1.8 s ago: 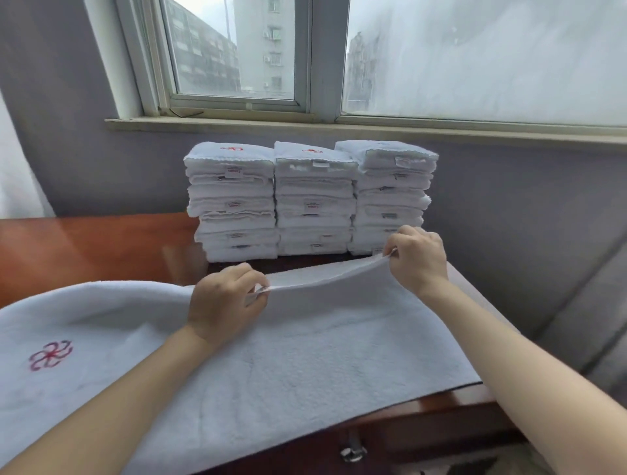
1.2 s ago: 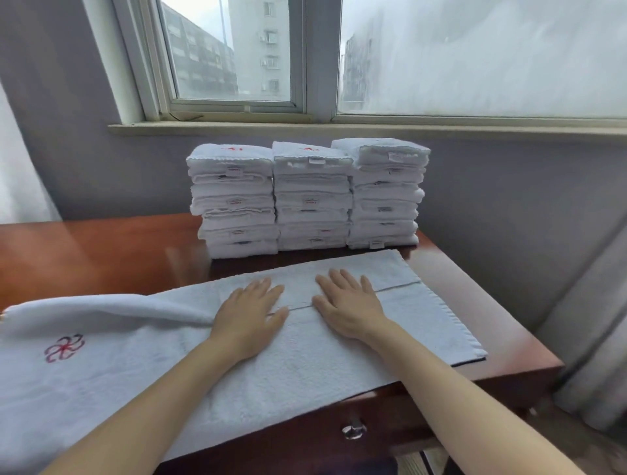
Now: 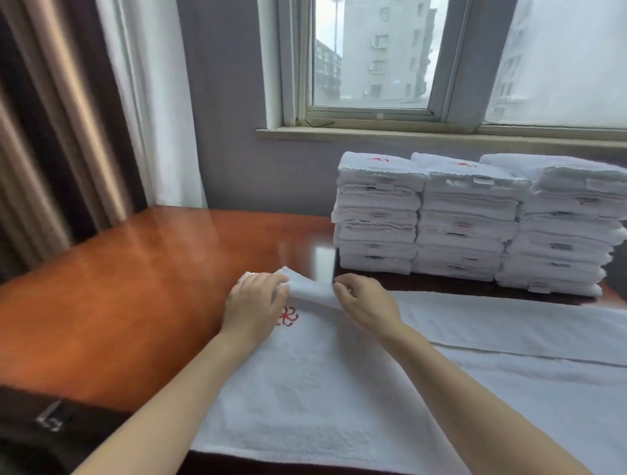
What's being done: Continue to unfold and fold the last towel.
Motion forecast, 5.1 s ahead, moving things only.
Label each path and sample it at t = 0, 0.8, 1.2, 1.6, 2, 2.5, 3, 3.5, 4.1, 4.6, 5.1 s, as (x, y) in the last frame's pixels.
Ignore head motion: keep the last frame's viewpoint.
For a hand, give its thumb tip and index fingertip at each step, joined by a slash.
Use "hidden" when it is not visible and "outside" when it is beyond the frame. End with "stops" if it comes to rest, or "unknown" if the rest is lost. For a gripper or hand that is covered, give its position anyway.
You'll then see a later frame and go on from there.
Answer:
white towel with red flower logo: (431, 377) (386, 358) (378, 359) (394, 373) (415, 374) (415, 374) (421, 391) (435, 355) (387, 321) (352, 332) (346, 339)
left hand: (283, 283)/(283, 284) (258, 281)/(263, 275) (248, 272)/(246, 275) (245, 290)/(260, 276) (301, 322)/(295, 293) (245, 388)/(256, 351) (210, 451)/(218, 429) (221, 329)/(221, 332) (289, 307)/(289, 288) (228, 325)/(232, 298) (328, 351)/(343, 336)
right hand: (340, 285)/(335, 290) (327, 293)/(327, 289) (323, 284)/(319, 285) (327, 311)/(316, 311) (335, 329)/(340, 299) (321, 374)/(307, 347) (307, 459)/(284, 422) (345, 324)/(341, 328) (325, 294)/(325, 299) (273, 304)/(272, 310) (366, 363)/(364, 335)

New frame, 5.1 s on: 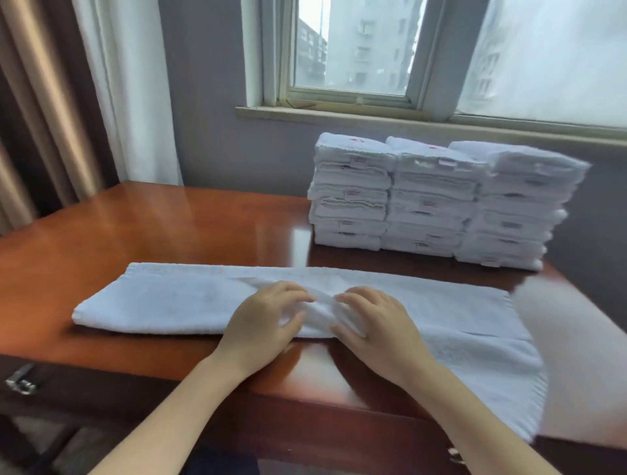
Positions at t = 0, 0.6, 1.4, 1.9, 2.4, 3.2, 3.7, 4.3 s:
white towel with red flower logo: (318, 304) (317, 309) (333, 308) (325, 307) (293, 302) (272, 303) (264, 304) (264, 304)
left hand: (301, 314)/(316, 300) (422, 346)/(419, 340) (436, 287)/(434, 285) (462, 327)/(462, 291) (392, 224)/(414, 221) (318, 277)/(314, 241) (346, 288)/(341, 264) (368, 289)/(358, 264)
right hand: (336, 324)/(336, 300) (459, 396)/(455, 375) (522, 291)/(519, 298) (516, 303)/(517, 303) (424, 235)/(437, 193) (396, 268)/(377, 251) (363, 293)/(368, 272) (392, 295)/(395, 276)

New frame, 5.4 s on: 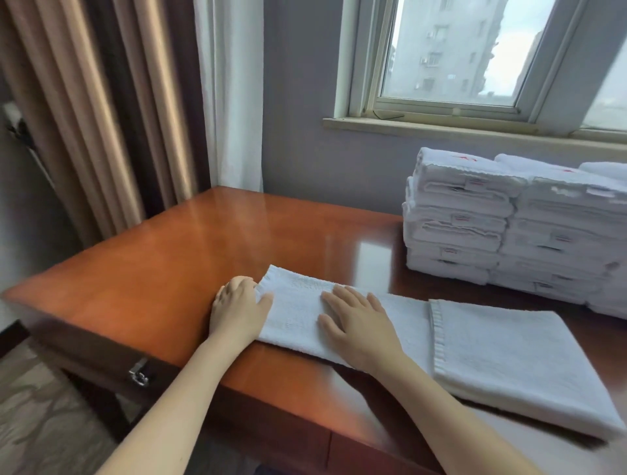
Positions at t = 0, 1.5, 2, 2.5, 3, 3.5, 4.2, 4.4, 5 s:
white towel with red flower logo: (411, 338) (496, 350) (484, 355) (490, 357) (482, 375) (490, 378) (495, 391) (505, 361) (523, 138)
left hand: (267, 290)/(255, 286) (498, 321)/(504, 297) (494, 333)/(475, 301) (516, 392)/(496, 325) (439, 337)/(391, 283) (452, 377)/(437, 322) (428, 411)/(445, 334) (435, 389)/(451, 302) (453, 162)/(481, 102)
right hand: (323, 313)/(323, 293) (593, 345)/(586, 311) (531, 332)/(516, 310) (539, 347)/(527, 326) (543, 411)/(538, 397) (553, 412)/(531, 341) (568, 447)/(524, 355) (585, 427)/(544, 324) (573, 179)/(565, 110)

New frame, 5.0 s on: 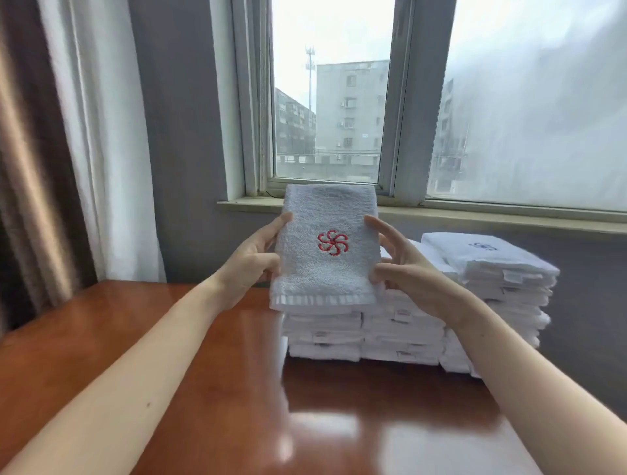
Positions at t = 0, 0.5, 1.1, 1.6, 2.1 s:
white towel with red flower logo: (328, 249) (332, 134) (327, 186) (328, 229) (329, 240)
left hand: (277, 274)/(297, 218) (288, 138)/(304, 112) (289, 195)/(299, 172) (292, 235)/(303, 214) (290, 248)/(302, 229)
right hand: (372, 278)/(360, 221) (369, 152)/(362, 120) (357, 193)/(352, 173) (356, 233)/(350, 218) (356, 251)/(350, 237)

